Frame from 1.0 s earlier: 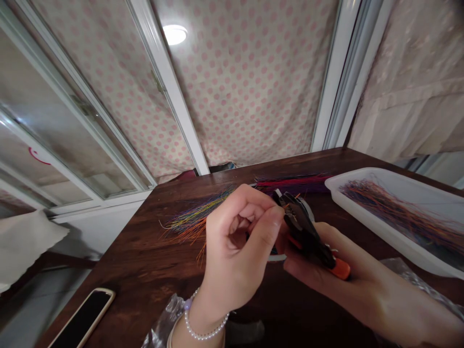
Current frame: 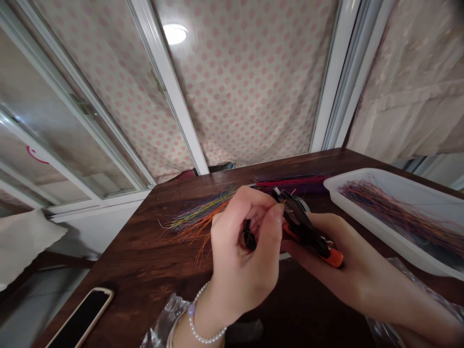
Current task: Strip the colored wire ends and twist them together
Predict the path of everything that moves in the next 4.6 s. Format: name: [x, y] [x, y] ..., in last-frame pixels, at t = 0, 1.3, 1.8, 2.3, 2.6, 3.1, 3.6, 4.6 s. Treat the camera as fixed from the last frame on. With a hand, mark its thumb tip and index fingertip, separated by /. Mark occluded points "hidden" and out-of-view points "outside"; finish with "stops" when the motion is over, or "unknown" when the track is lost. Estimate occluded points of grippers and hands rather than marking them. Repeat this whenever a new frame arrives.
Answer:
black and orange wire stripper: [303, 228] [312, 210] [295, 224] [288, 217] [286, 215] [295, 211] [289, 221] [293, 222]
thin orange wire: [284, 204] [289, 200] [284, 214] [290, 265] [290, 258] [273, 251] [281, 255] [278, 256]
left hand: [274, 204]/[283, 226] [278, 214]/[288, 259] [235, 181]/[240, 238] [235, 179]/[222, 219] [223, 178]/[217, 219] [200, 180]/[200, 210] [220, 182]/[222, 212] [227, 182]/[225, 213]
right hand: [288, 235]/[298, 261] [283, 223]/[295, 242] [281, 235]/[287, 242] [291, 225]/[280, 214] [287, 216]/[281, 210] [286, 220]/[277, 216] [291, 225]/[276, 212] [295, 227]/[284, 213]

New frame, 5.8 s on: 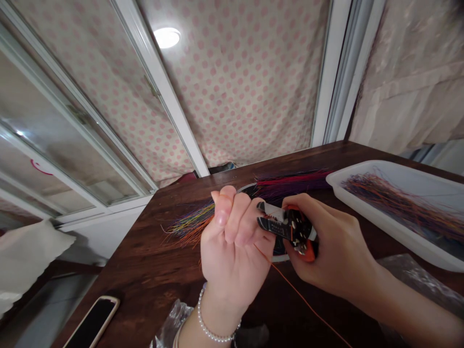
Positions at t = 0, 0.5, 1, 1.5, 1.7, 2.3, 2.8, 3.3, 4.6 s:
black and orange wire stripper: [294, 229] [296, 229] [306, 215] [292, 211] [272, 225] [263, 244] [270, 249] stops
thin orange wire: [277, 268] [277, 269] [275, 267] [263, 267] [257, 262] [251, 215] [257, 224] [298, 236] [292, 217]
left hand: [220, 188]/[217, 227] [222, 185]/[218, 229] [205, 186]/[202, 231] [184, 187]/[183, 224] [184, 186]/[182, 226] [243, 207]/[245, 253] [260, 219]/[263, 268] [286, 238]/[285, 261] [279, 223]/[277, 231]
right hand: [296, 232]/[283, 216] [296, 230]/[283, 217] [310, 201]/[310, 199] [283, 219]/[279, 215] [278, 234]/[269, 224] [260, 248]/[261, 233] [255, 227]/[256, 229] [306, 235]/[289, 227] [328, 198]/[314, 215]

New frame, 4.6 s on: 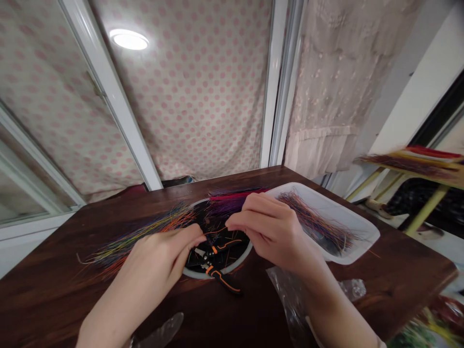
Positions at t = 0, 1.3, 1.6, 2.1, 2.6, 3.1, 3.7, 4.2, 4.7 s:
thin orange wire: [213, 232] [18, 219] outside [8, 221] [36, 216] [154, 199] [176, 200] [172, 190] [151, 188]
thin orange wire: hidden hidden hidden [172, 227] [198, 216] [198, 201] [195, 192] [197, 186] [241, 192]
left hand: [202, 238]/[204, 247] outside/[13, 233] outside/[5, 241] outside/[10, 241] [24, 220]/[39, 228] [148, 204]/[155, 208] [172, 204]/[180, 208] [168, 194]/[173, 196] [147, 188]/[151, 190]
right hand: [237, 214]/[229, 229] [176, 257]/[177, 250] [181, 243]/[180, 235] [180, 235]/[179, 228] [208, 211]/[208, 205] [214, 194]/[215, 194] [218, 189]/[215, 191] [232, 182]/[224, 185] [244, 172]/[255, 172]

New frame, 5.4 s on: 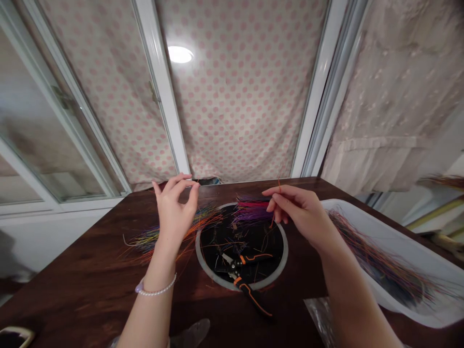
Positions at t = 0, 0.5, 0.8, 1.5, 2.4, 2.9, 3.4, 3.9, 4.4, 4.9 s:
thin orange wire: [198, 184] [174, 177] [132, 175] [60, 185] [109, 175] [152, 181] [225, 192] [242, 200] [248, 214] [245, 221]
thin orange wire: [277, 205] [237, 238] [229, 235] hidden hidden hidden hidden hidden hidden hidden
thin orange wire: hidden hidden hidden [214, 220] [213, 221] [226, 189] [266, 203] [247, 208] [251, 216] [250, 223]
left hand: [196, 185]/[199, 189] [171, 179]/[176, 182] [128, 177]/[135, 176] [60, 188]/[57, 187] [113, 185]/[115, 183] [149, 185]/[153, 183] [213, 200]/[222, 199] [234, 213]/[238, 212] [243, 217]/[249, 218] [240, 215]/[244, 202]
right hand: [271, 195]/[262, 197] [254, 222]/[250, 227] [244, 231]/[246, 226] [218, 219]/[219, 214] [216, 217]/[218, 213] [242, 174]/[243, 176] [300, 179]/[305, 180] [263, 208]/[254, 212] [250, 214]/[266, 197] [250, 217]/[250, 195]

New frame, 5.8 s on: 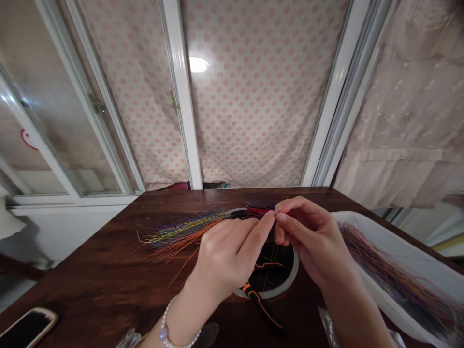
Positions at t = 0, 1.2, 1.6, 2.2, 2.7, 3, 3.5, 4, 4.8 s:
thin orange wire: [274, 214] [286, 228] [287, 224] [277, 218] [273, 231] [269, 254] [269, 221] [267, 216] [267, 232]
thin orange wire: [268, 212] [268, 217] [272, 215] [262, 212] [276, 231] [276, 246] [277, 218] [276, 216] [281, 228]
left hand: [264, 230]/[276, 218] [267, 241]/[285, 233] [270, 243]/[287, 232] [260, 235]/[275, 217] [259, 233]/[272, 239] [268, 247]/[276, 271] [263, 228]/[271, 227] [260, 227]/[269, 227] [268, 231]/[284, 226]
right hand: [274, 214]/[279, 215] [277, 229]/[282, 221] [283, 227]/[286, 224] [278, 225]/[278, 223] [286, 232]/[277, 238] [282, 234]/[279, 252] [286, 223]/[282, 230] [288, 221]/[278, 231] [284, 232]/[288, 238]

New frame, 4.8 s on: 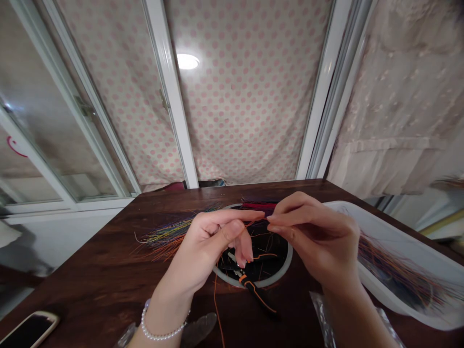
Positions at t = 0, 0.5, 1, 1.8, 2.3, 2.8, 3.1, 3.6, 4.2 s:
thin orange wire: [250, 223] [257, 230] [254, 227] [253, 229] [256, 217] [254, 215] [251, 227] [258, 219] [248, 212]
thin orange wire: [263, 218] [262, 230] [258, 227] [256, 230] [260, 217] [259, 214] [256, 227] [263, 215] [253, 211]
left hand: [250, 222]/[266, 216] [254, 222]/[262, 234] [254, 218]/[258, 232] [254, 218]/[253, 235] [253, 218]/[256, 225] [248, 221]/[254, 220] [240, 217]/[250, 228] [256, 221]/[257, 231] [243, 216]/[250, 217]
right hand: [267, 222]/[268, 228] [263, 226]/[261, 235] [259, 224]/[265, 229] [257, 226]/[261, 236] [265, 218]/[263, 227] [269, 217]/[260, 226] [265, 229]/[262, 239] [271, 217]/[267, 226] [262, 223]/[255, 214]

